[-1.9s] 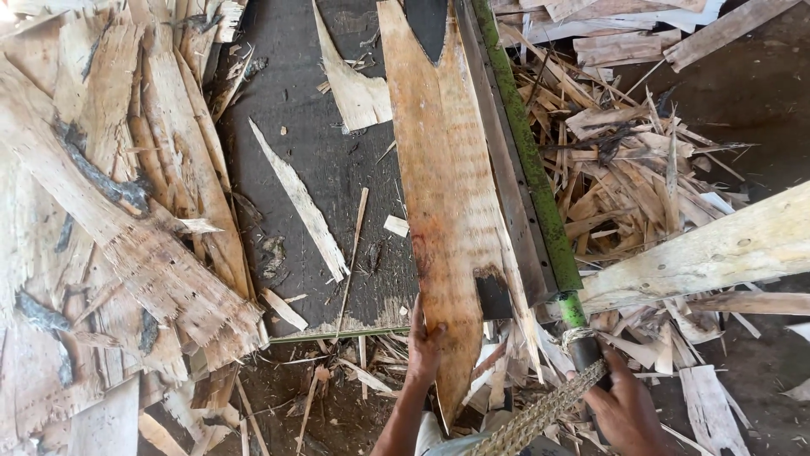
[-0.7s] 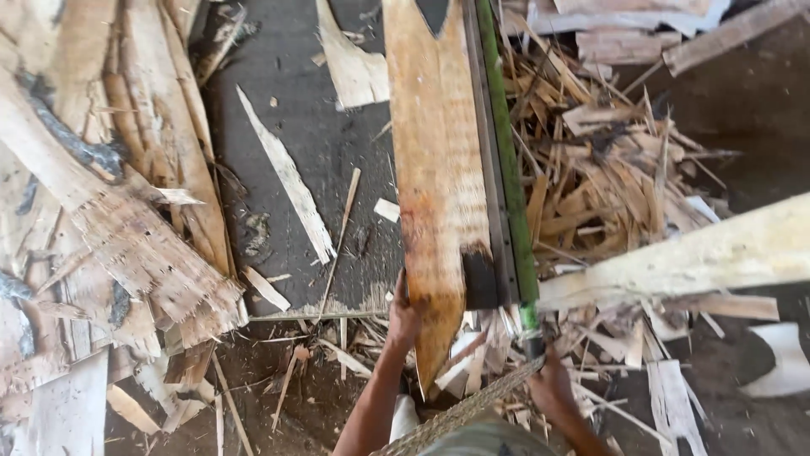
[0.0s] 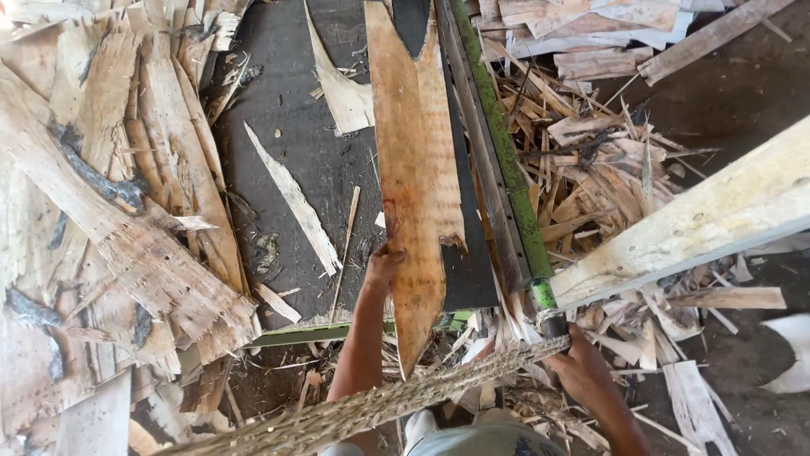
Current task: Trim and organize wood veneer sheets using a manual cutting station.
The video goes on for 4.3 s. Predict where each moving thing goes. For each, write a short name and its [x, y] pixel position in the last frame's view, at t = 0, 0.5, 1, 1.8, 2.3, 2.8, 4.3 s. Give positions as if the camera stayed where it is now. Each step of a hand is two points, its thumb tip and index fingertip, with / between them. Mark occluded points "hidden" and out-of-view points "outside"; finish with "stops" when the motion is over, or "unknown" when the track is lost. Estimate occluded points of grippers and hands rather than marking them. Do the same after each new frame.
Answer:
wide forked veneer sheet: [416, 177] [406, 182] [347, 177] [377, 195] [338, 149] [277, 256] [281, 238]
green cutter blade lever: [509, 190] [515, 204] [517, 212] [516, 194] [510, 191] [516, 211] [515, 202]
left hand: [405, 251]/[403, 240] [383, 261]/[380, 252] [365, 235]/[354, 225] [376, 215]/[384, 221] [375, 196]/[371, 197] [349, 258]/[347, 263] [367, 246]/[368, 247]
right hand: [546, 354]/[553, 330] [545, 352]/[554, 328] [541, 355]/[555, 329] [542, 355]/[559, 338] [537, 351]/[558, 337] [538, 358]/[556, 333] [545, 349]/[569, 318]

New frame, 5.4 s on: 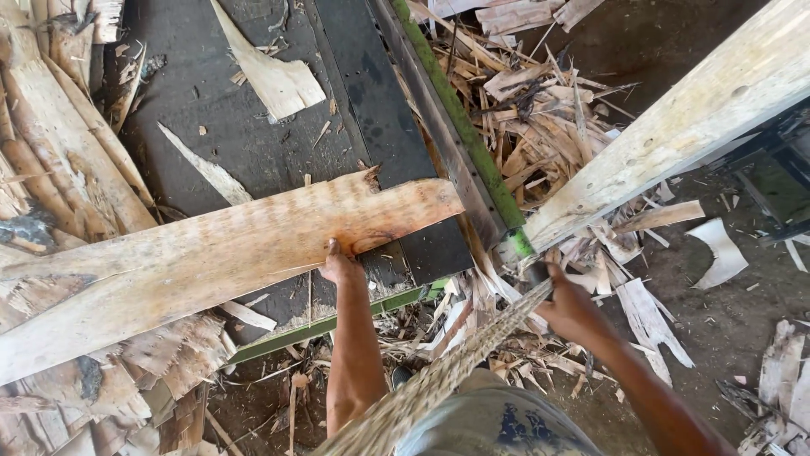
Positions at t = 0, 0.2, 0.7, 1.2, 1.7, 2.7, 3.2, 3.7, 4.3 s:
wide forked veneer sheet: [215, 260] [219, 262] [203, 269] [206, 261] [366, 214] [359, 252] [312, 304] outside [170, 398]
green cutter blade lever: [468, 152] [479, 136] [465, 165] [478, 153] [489, 161] [498, 165] stops
left hand: [331, 239]/[332, 240] [329, 242]/[330, 248] [327, 249]/[323, 250] [332, 324]/[331, 314] [367, 297]/[362, 295] [300, 360]/[305, 353] outside unknown
right hand: [539, 303]/[544, 263] [565, 282]/[570, 249] [530, 317]/[531, 285] [549, 317]/[540, 299] [544, 322]/[540, 309] [435, 316]/[447, 271] [315, 288]/[317, 277] [72, 392]/[55, 347] [303, 397]/[290, 346]

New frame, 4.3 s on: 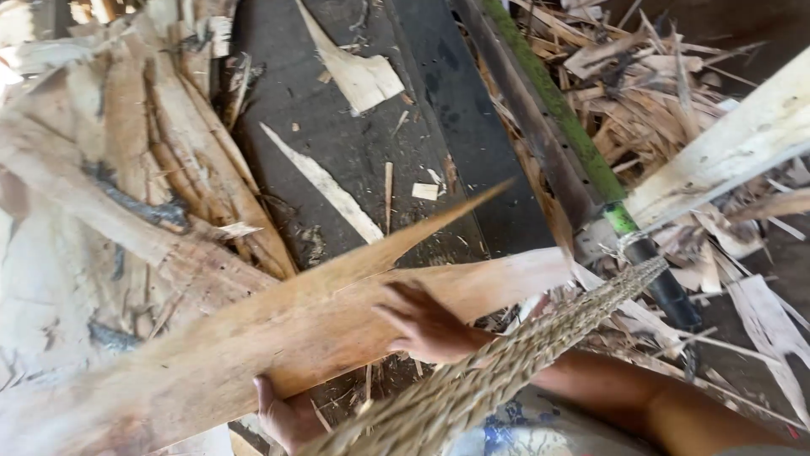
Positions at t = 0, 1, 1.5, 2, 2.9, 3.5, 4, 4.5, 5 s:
wide forked veneer sheet: [278, 342] [422, 275] [419, 279] [415, 284] [375, 255] [456, 129] [459, 152] [464, 127] [466, 134]
green cutter blade lever: [567, 139] [567, 139] [550, 147] [567, 131] [555, 121] [555, 121] [555, 121] [542, 125] [546, 131]
left hand: [252, 379]/[259, 367] [418, 303]/[422, 299] [426, 300]/[428, 296] [422, 303]/[426, 301] [371, 290]/[380, 282] [459, 209]/[456, 207] [480, 273]/[460, 250] [481, 265]/[463, 240] [484, 266]/[463, 241]
right hand: [385, 349]/[374, 303] [667, 265]/[647, 257] [604, 281]/[611, 249] [638, 265]/[643, 221] [606, 336]/[625, 302] [530, 297]/[527, 295] [643, 244]/[624, 247] [612, 276]/[621, 246] [612, 278]/[622, 247]

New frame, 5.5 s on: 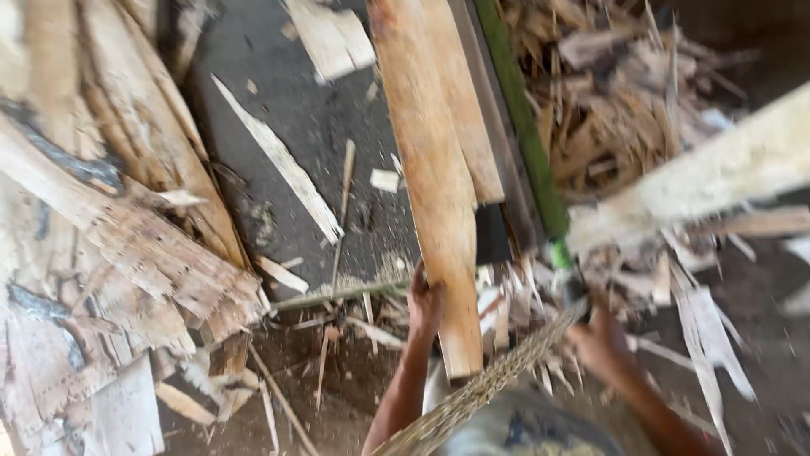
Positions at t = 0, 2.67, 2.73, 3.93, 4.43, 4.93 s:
wide forked veneer sheet: [437, 158] [130, 311] [121, 309] outside stops
long narrow veneer strip: [95, 222] [95, 222] [95, 222] [95, 222] [104, 205] [21, 202]
dark bark strip: [73, 162] [73, 162] [73, 162] [73, 162] [73, 162] [59, 184]
left hand: [438, 284]/[425, 254] outside outside [105, 419]/[104, 400] [124, 404]/[136, 384] [35, 264]/[82, 248]

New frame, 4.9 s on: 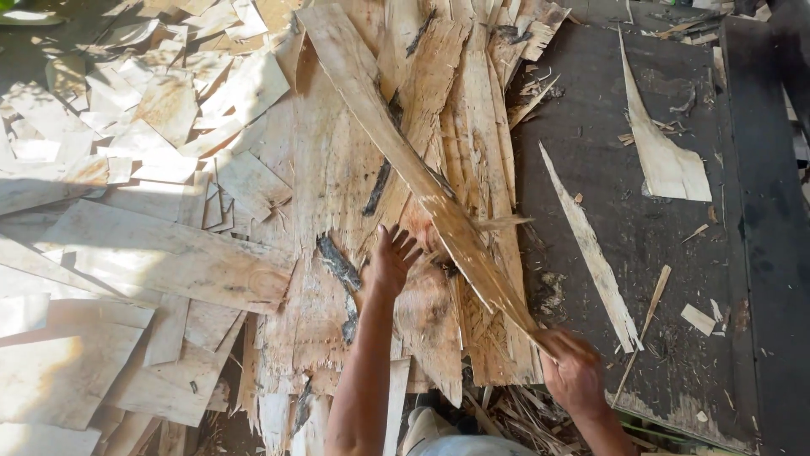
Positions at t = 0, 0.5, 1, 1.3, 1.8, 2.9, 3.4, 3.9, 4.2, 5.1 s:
long narrow veneer strip: [415, 177] [402, 191] [419, 162] [427, 168] [520, 263] [649, 259] [557, 262] [542, 343] [587, 338] [733, 306]
dark bark strip: [424, 171] [420, 167] [437, 167] [444, 145] [534, 260] outside outside hidden hidden hidden
left hand: [382, 228]/[397, 226] [396, 186]/[387, 177] [415, 181]/[410, 166] [409, 176]/[394, 148] [452, 226]/[460, 224] [604, 311]/[594, 301] [560, 258]/[541, 233] [520, 319]/[509, 294] [506, 360]/[495, 338] [706, 312]/[676, 294]
right hand: [542, 340]/[535, 333] [506, 399]/[516, 355] [427, 309]/[469, 261] [503, 302]/[544, 262] [640, 413]/[664, 365] outside outside outside outside outside

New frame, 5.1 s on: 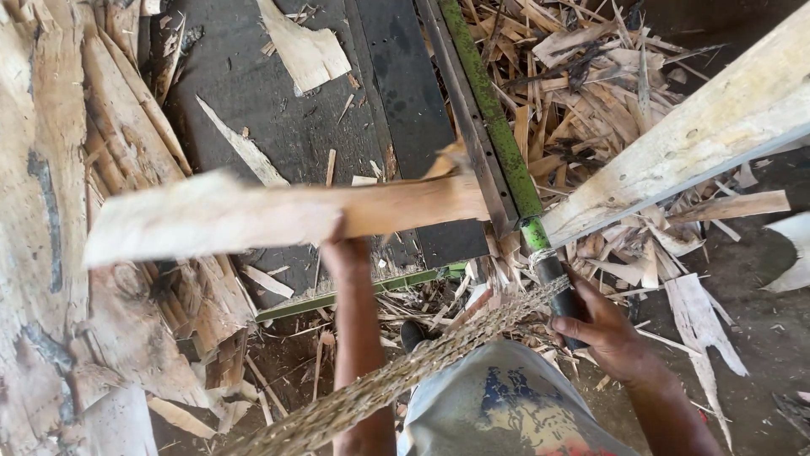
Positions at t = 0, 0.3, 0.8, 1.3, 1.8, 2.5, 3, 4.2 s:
long narrow veneer strip: [310, 215] [292, 213] [314, 226] [315, 226] [285, 230] [402, 210] [406, 199] [382, 195]
left hand: [342, 216]/[335, 206] [364, 207]/[357, 201] [355, 215]/[351, 217] [359, 212]/[357, 215] [355, 223]/[350, 223] [405, 252]/[399, 243] [420, 281]/[409, 269] [423, 296]/[399, 262]
right hand: [556, 323]/[556, 266] [534, 311]/[549, 258] [529, 313]/[546, 273] [537, 309]/[547, 270] [541, 312]/[553, 280] [535, 309]/[554, 273] [543, 311]/[558, 278] [556, 306]/[554, 278]

